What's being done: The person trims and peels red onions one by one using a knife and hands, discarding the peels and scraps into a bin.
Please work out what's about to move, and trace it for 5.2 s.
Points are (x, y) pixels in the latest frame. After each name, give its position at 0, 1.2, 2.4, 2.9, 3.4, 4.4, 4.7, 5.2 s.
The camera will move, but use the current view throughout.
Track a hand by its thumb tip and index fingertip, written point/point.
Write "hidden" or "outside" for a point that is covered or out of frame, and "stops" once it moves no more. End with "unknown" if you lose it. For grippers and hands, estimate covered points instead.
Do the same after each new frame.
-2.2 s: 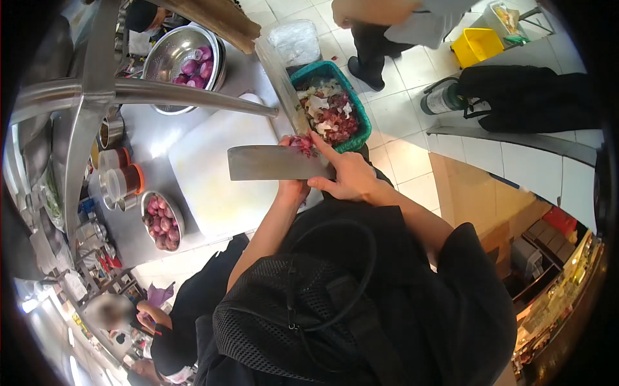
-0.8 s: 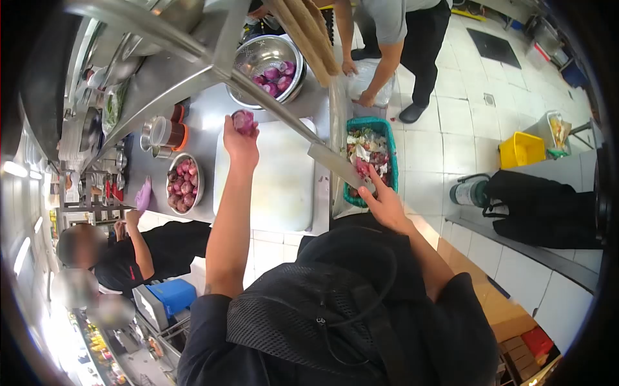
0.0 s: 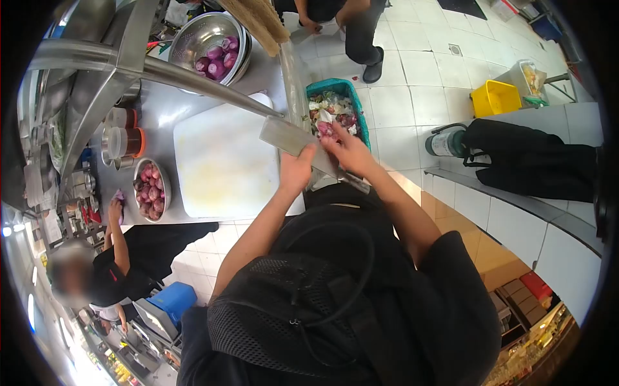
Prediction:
steel cleaver knife: (302, 146) (300, 138) (300, 146) (326, 130) (356, 119) (261, 177) (266, 175) (271, 162)
red onion: hidden hidden hidden hidden hidden (150, 178) (180, 176) (255, 179)
left hand: (309, 142)/(310, 137) (305, 137)/(304, 134) (306, 141)/(306, 138) (323, 139)/(321, 137) (327, 163)/(325, 133) (162, 179)/(159, 165) (188, 180)/(182, 164) (261, 179)/(254, 168)
right hand: (325, 139)/(339, 116) (326, 140)/(324, 123) (343, 137)/(344, 121) (336, 159)/(342, 132) (362, 158)/(358, 167) (277, 206)/(280, 190) (280, 204)/(281, 192) (283, 185)/(286, 170)

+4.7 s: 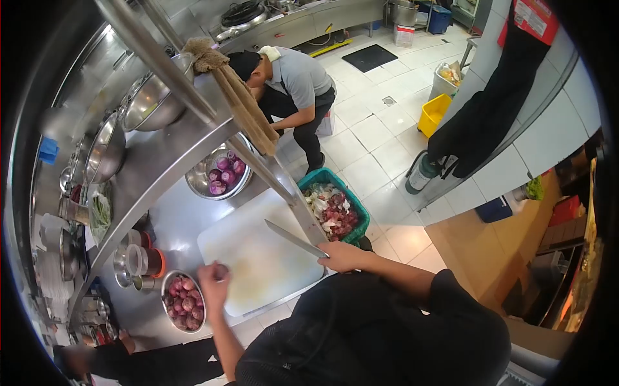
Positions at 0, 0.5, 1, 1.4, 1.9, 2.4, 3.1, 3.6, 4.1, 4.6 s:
steel cleaver knife: (302, 242) (301, 233) (291, 242) (298, 242) (276, 237) (296, 222) (294, 236) (291, 235) (281, 228) (287, 230)
red onion: (220, 272) (291, 254) (292, 253) (292, 253) (289, 257) (293, 261) (285, 245) (287, 244) (286, 244) (277, 253)
left hand: (228, 274)/(219, 261) (297, 252)/(286, 247) (293, 252)/(283, 249) (292, 251)/(282, 248) (287, 262)/(276, 253) (300, 267)/(285, 251) (293, 246)/(279, 237) (295, 245)/(280, 237) (294, 248)/(281, 239) (271, 259)/(268, 242)
right hand: (322, 260)/(319, 252) (318, 246)/(315, 235) (323, 250)/(314, 243) (328, 250)/(324, 244) (304, 249)/(299, 240) (321, 236)/(318, 226) (319, 250)/(319, 242) (312, 247)/(316, 242) (303, 245)/(303, 240) (310, 244)/(307, 236)

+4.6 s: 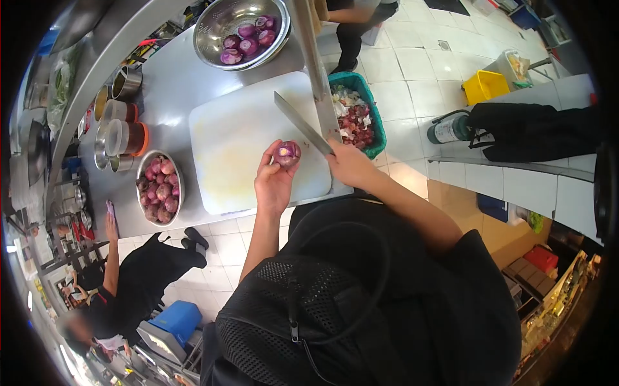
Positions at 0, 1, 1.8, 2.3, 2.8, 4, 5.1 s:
steel cleaver knife: (307, 127) (353, 110) (356, 92) (358, 114) (361, 108) (361, 114) (376, 94)
red onion: (287, 153) (357, 131) (363, 119) (358, 115) (365, 128) (362, 137) (374, 125)
left hand: (277, 160)/(279, 137) (364, 136)/(355, 116) (356, 115)/(362, 113) (347, 116)/(354, 115) (358, 118)/(360, 115) (360, 121)/(364, 119) (368, 117)/(369, 113)
right hand: (329, 153)/(328, 142) (386, 132)/(372, 118) (376, 115)/(368, 103) (388, 132)/(379, 103) (389, 124)/(376, 110) (390, 129)/(380, 114) (400, 106)/(379, 109)

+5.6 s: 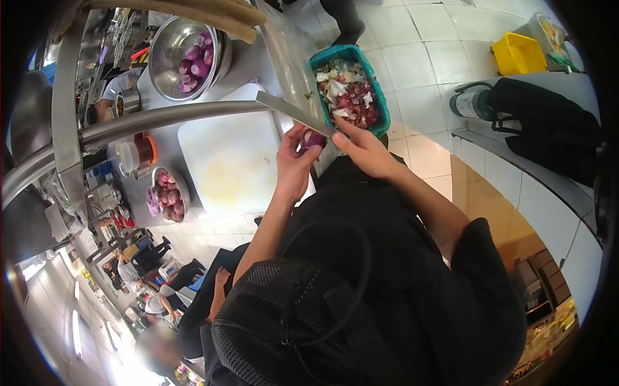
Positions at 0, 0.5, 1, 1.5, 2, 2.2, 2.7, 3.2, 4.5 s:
steel cleaver knife: (301, 116) (294, 146) (315, 97) (298, 152) (324, 99) (301, 117) (292, 143) (289, 142) (292, 156)
red onion: (312, 140) (310, 133) (314, 142) (312, 133) (316, 146) (312, 143) (309, 136) (306, 129) (307, 134)
right hand: (335, 135)/(339, 115) (325, 163)/(334, 123) (343, 116)/(338, 113) (325, 168)/(332, 120) (346, 115)/(338, 114) (338, 135)/(338, 110) (324, 159)/(325, 122) (323, 157)/(327, 118) (324, 168)/(326, 118)

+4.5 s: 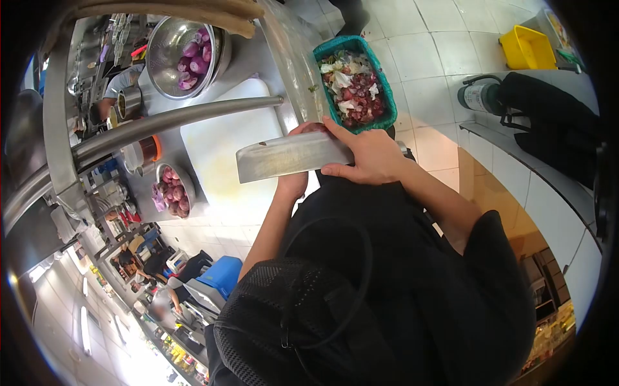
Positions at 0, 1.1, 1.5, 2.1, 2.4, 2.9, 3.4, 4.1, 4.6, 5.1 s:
steel cleaver knife: (294, 155) (298, 149) (297, 148) (296, 150) (296, 129) (296, 143) (307, 104) (318, 80) (304, 119) (315, 85)
red onion: (310, 131) hidden hidden (315, 131) (315, 148) (316, 129) (319, 139) (311, 141) (303, 137) (312, 138)
left hand: (312, 138)/(311, 121) (303, 130)/(311, 118) (311, 136)/(317, 120) (309, 138)/(311, 127) (316, 142)/(315, 128) (317, 140)/(315, 128) (321, 141)/(316, 129) (312, 150)/(308, 125) (300, 136)/(292, 121) (321, 150)/(302, 122)
right hand: (328, 168)/(329, 114) (329, 160)/(331, 113) (330, 160)/(331, 122) (330, 159)/(332, 113) (330, 142)/(327, 116) (335, 159)/(333, 114) (343, 119)/(335, 130) (347, 95)/(339, 92) (340, 130)/(330, 103) (348, 105)/(334, 106)

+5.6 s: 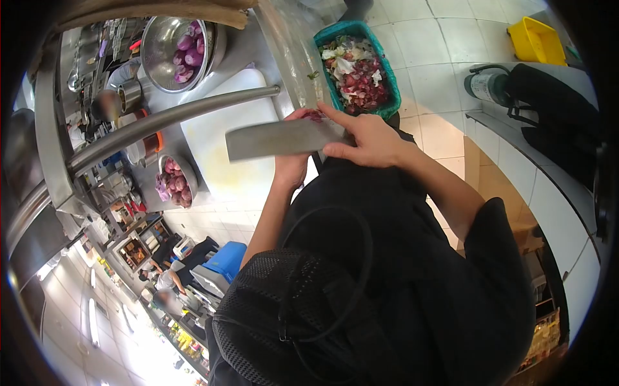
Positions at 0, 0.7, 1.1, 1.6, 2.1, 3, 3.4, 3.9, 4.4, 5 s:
steel cleaver knife: (286, 137) (315, 86) (288, 151) (288, 137) (315, 85) (276, 124) (311, 77) (308, 89) (295, 65) (304, 67)
red onion: (309, 119) (316, 135) (310, 124) (312, 129) (314, 133) (298, 117) (301, 128) (218, 139) (147, 92) hidden
left hand: (319, 135)/(305, 109) (316, 150)/(310, 115) (306, 125)/(307, 108) (316, 133)/(314, 113) (314, 142)/(309, 113) (296, 125)/(285, 113) (307, 135)/(285, 115) (211, 138)/(211, 132) (136, 91)/(141, 83) (172, 155)/(168, 149)
right hand: (326, 146)/(326, 101) (350, 102)/(344, 104) (326, 162)/(325, 103) (328, 152)/(327, 121) (347, 97)/(334, 112) (318, 140)/(311, 98) (345, 98)/(336, 121) (326, 114)/(326, 94) (315, 101)/(315, 75) (325, 100)/(330, 104)

